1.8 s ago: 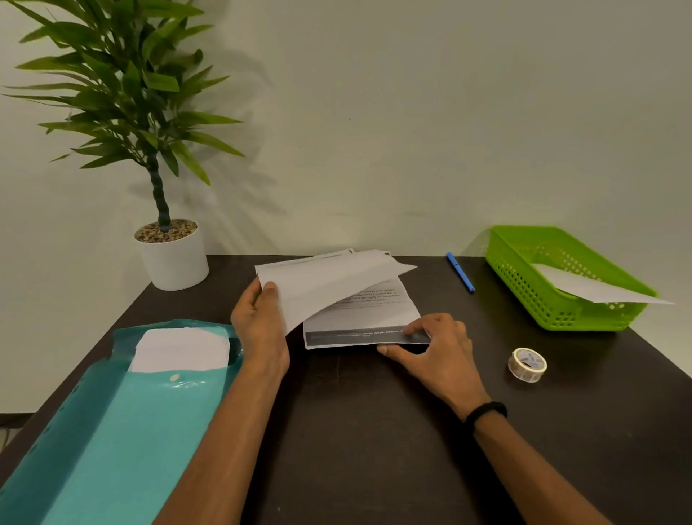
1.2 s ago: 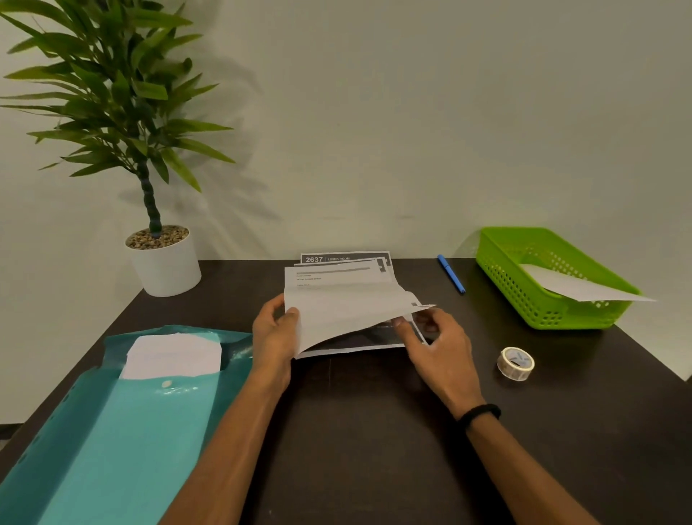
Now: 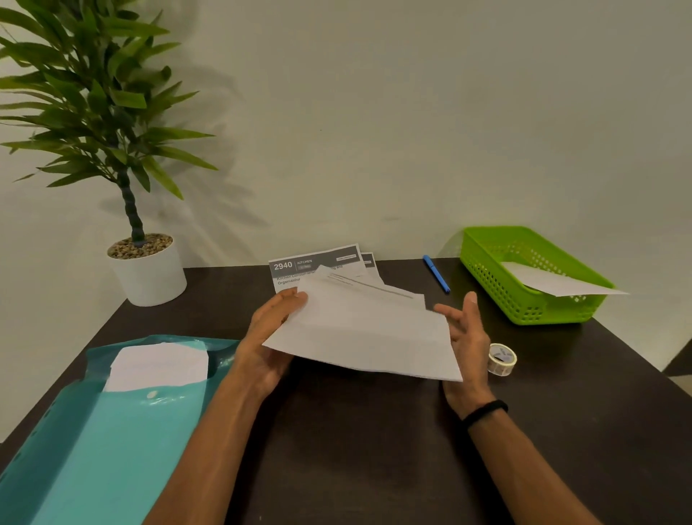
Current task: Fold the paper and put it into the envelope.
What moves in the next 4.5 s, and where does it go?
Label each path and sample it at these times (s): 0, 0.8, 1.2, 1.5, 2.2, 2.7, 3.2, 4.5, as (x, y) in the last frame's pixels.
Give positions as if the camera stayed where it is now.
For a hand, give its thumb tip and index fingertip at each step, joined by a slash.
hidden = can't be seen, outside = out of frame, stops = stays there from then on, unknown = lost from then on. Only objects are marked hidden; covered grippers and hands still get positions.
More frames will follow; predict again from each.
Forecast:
white printed sheet of paper: (368, 328) (394, 418) (417, 467) (413, 457) (405, 449) (412, 457) (410, 474) (406, 495)
left hand: (308, 298)/(314, 290) (352, 339)/(356, 329) (357, 390)/(361, 364) (352, 381)/(349, 357) (333, 371)/(329, 347) (330, 369)/(330, 350) (320, 363)/(338, 369) (380, 402)/(377, 382)
right hand: (467, 294)/(433, 310) (447, 370)/(453, 344) (475, 400)/(474, 374) (448, 376)/(450, 359) (445, 369)/(447, 347) (453, 370)/(448, 351) (480, 361)/(455, 368) (411, 394)/(416, 382)

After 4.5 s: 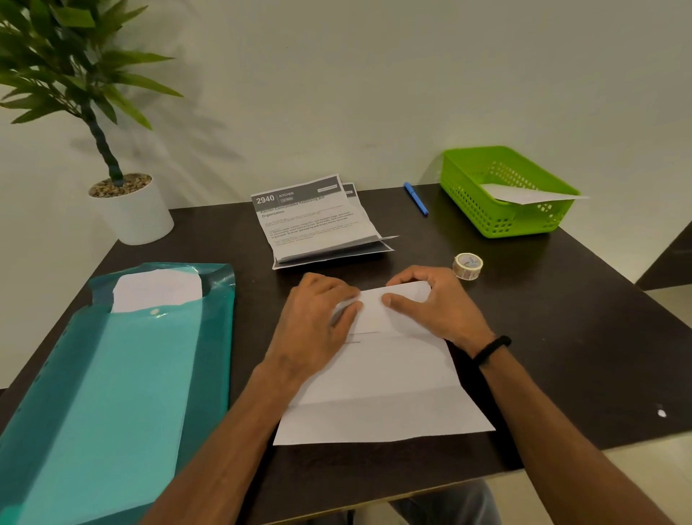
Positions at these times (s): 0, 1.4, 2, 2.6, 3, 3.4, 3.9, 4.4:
white printed sheet of paper: (381, 373) (375, 375) (381, 373) (375, 354) (374, 326) (377, 323) (375, 334) (373, 340)
left hand: (357, 304)/(354, 289) (331, 296)/(315, 297) (344, 308)/(305, 303) (326, 281)/(298, 285) (338, 288)/(315, 272) (324, 295)/(323, 281) (324, 317)/(332, 299) (359, 319)/(345, 305)
right hand: (384, 296)/(389, 287) (411, 294)/(420, 303) (413, 269)/(421, 275) (391, 300)/(415, 247) (411, 288)/(420, 264) (419, 286)/(426, 282) (429, 314)/(409, 297) (395, 312)/(401, 304)

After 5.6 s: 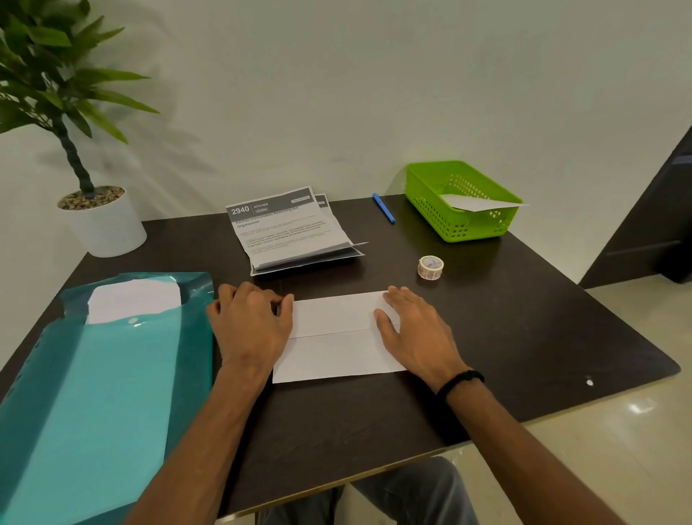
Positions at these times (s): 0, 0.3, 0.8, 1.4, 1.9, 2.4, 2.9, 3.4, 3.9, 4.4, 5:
white printed sheet of paper: (335, 337) (338, 336) (346, 338) (355, 315) (355, 316) (352, 317) (365, 311) (345, 314) (350, 312) (340, 310) (340, 310)
left hand: (288, 295)/(274, 298) (308, 300)/(287, 289) (334, 326)/(309, 291) (318, 311)/(316, 291) (320, 320)/(324, 300) (325, 314)/(322, 306) (323, 310)/(329, 287) (327, 316)/(305, 285) (328, 323)/(292, 292) (337, 372)/(301, 326) (235, 324)/(234, 308)
right hand: (380, 310)/(387, 290) (379, 311)/(390, 289) (377, 311)/(393, 281) (399, 296)/(419, 261) (399, 317)/(391, 307) (377, 312)/(382, 310) (327, 318)/(337, 288) (348, 325)/(369, 291) (391, 324)/(411, 294) (374, 357)/(396, 316) (260, 323)/(285, 356)

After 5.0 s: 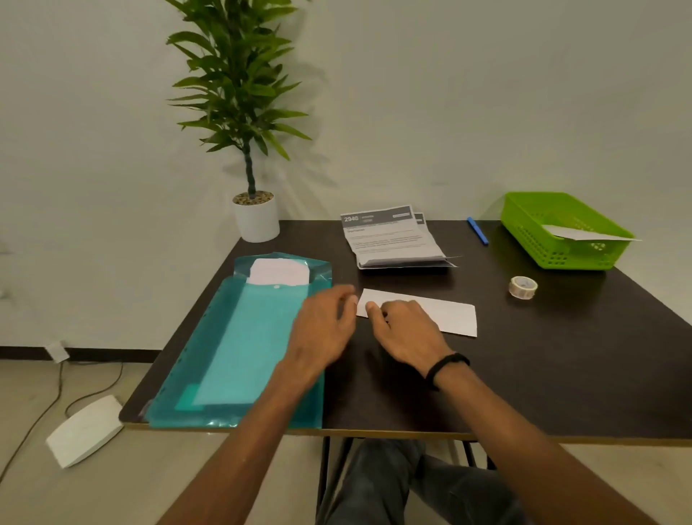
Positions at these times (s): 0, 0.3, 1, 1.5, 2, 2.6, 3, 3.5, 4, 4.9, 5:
long white envelope: (278, 276) (278, 276) (276, 276) (281, 259) (308, 195) (368, 275) (376, 293) (405, 322) (414, 329) (385, 305) (379, 303)
left hand: (354, 297)/(352, 287) (260, 270)/(252, 266) (243, 270)/(245, 263) (236, 269)/(240, 257) (262, 259)/(255, 251) (300, 257)/(290, 255) (304, 264)/(295, 263) (327, 289)/(324, 289) (348, 289)/(347, 291) (312, 282)/(309, 293) (305, 281)/(304, 287)
right hand: (371, 300)/(385, 332) (317, 278)/(325, 287) (299, 275)/(300, 263) (311, 218)/(312, 215) (373, 157)/(374, 152) (465, 258)/(452, 260) (458, 307)/(464, 298) (477, 307)/(479, 300) (473, 310)/(474, 304) (459, 313)/(465, 303) (457, 310)/(465, 299)

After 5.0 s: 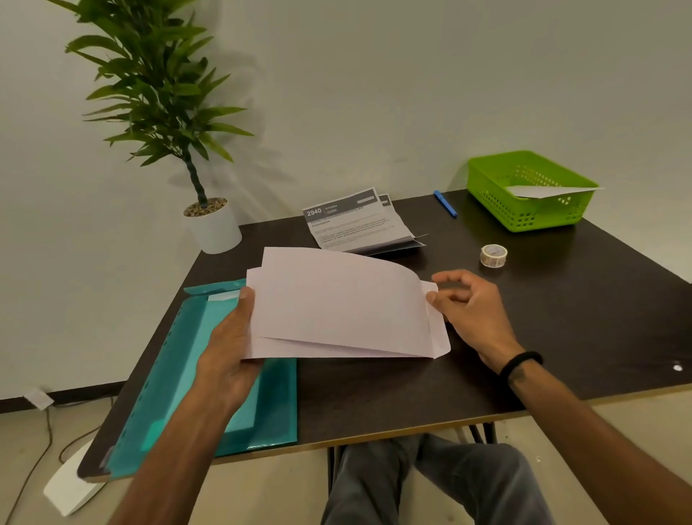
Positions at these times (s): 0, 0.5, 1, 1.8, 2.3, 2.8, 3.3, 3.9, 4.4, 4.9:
long white envelope: (344, 300) (370, 312) (367, 312) (377, 309) (355, 339) (344, 342) (340, 341) (385, 315) (382, 281) (381, 285)
long white envelope: (324, 350) (306, 326) (287, 303) (232, 329) (188, 359) (173, 382) (216, 357) stops
left hand: (257, 291)/(262, 296) (311, 306)/(314, 312) (292, 306)/(288, 304) (181, 334)/(139, 322) (132, 388)/(123, 378) (105, 404)/(68, 394) (228, 385)/(139, 368) (424, 337)/(385, 262) (400, 320)/(390, 242) (395, 323)/(397, 249)
right hand: (428, 293)/(435, 279) (400, 344)/(420, 264) (407, 352)/(419, 278) (416, 277)/(417, 257) (389, 300)/(392, 274) (393, 314)/(387, 290) (386, 317)/(391, 285) (449, 312)/(438, 290) (494, 291)/(467, 274) (461, 300)/(475, 269)

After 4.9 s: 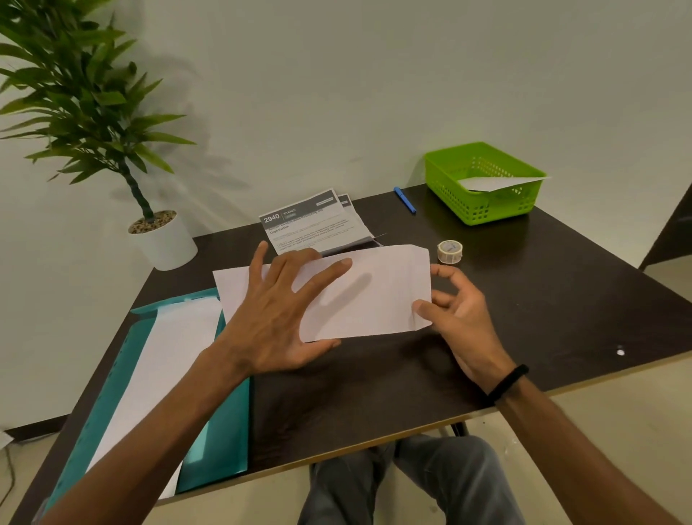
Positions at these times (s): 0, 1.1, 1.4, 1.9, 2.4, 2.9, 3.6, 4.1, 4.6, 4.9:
long white envelope: (330, 296) (314, 317) (307, 322) (309, 331) (306, 323) (334, 295) (357, 302) (334, 317) (318, 325) (315, 312)
left hand: (344, 335)/(341, 257) (402, 313)/(371, 266) (378, 307)/(361, 271) (397, 311)/(362, 278) (395, 305)/(389, 259) (428, 297)/(426, 240) (364, 349)/(367, 247) (351, 358)/(351, 276) (330, 364)/(330, 287) (341, 344)/(329, 273)
right hand: (413, 303)/(425, 270) (394, 321)/(394, 310) (393, 324)/(396, 310) (399, 319)/(396, 301) (390, 326)/(392, 303) (407, 300)/(418, 288) (413, 309)/(415, 285) (399, 312)/(406, 292) (386, 305)/(415, 296) (394, 301)/(410, 291)

